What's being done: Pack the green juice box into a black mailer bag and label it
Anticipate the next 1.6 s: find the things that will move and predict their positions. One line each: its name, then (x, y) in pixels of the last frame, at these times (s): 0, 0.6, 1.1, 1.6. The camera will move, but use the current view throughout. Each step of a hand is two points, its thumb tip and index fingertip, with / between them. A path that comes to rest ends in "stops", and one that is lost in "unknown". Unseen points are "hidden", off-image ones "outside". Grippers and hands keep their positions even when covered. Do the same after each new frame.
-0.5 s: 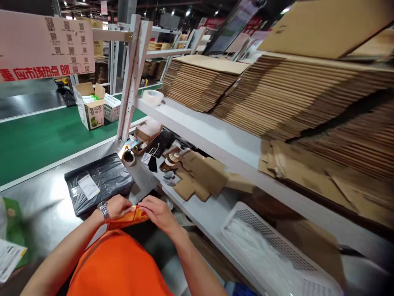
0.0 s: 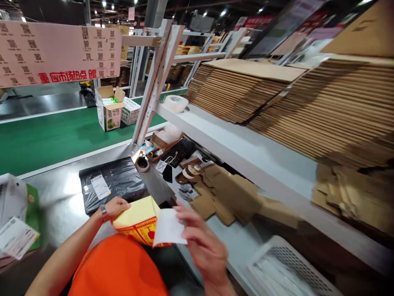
yellow sheet of fragile stickers: (122, 225) (105, 225) (94, 225) (90, 230)
red and yellow fragile sticker: (169, 227) (125, 177) stops
right hand: (183, 231)/(178, 235) (124, 175)/(125, 173) (120, 176)/(122, 168) (116, 187)/(116, 183)

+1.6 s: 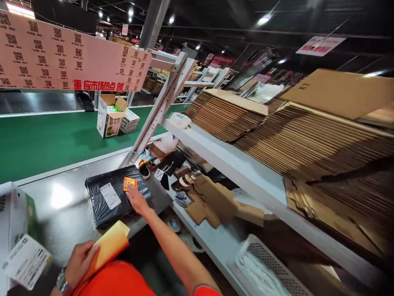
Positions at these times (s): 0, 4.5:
yellow sheet of fragile stickers: (110, 246) (229, 236)
left hand: (100, 243)/(96, 259) (141, 291)/(135, 287)
right hand: (125, 196)/(123, 191) (191, 229)/(185, 226)

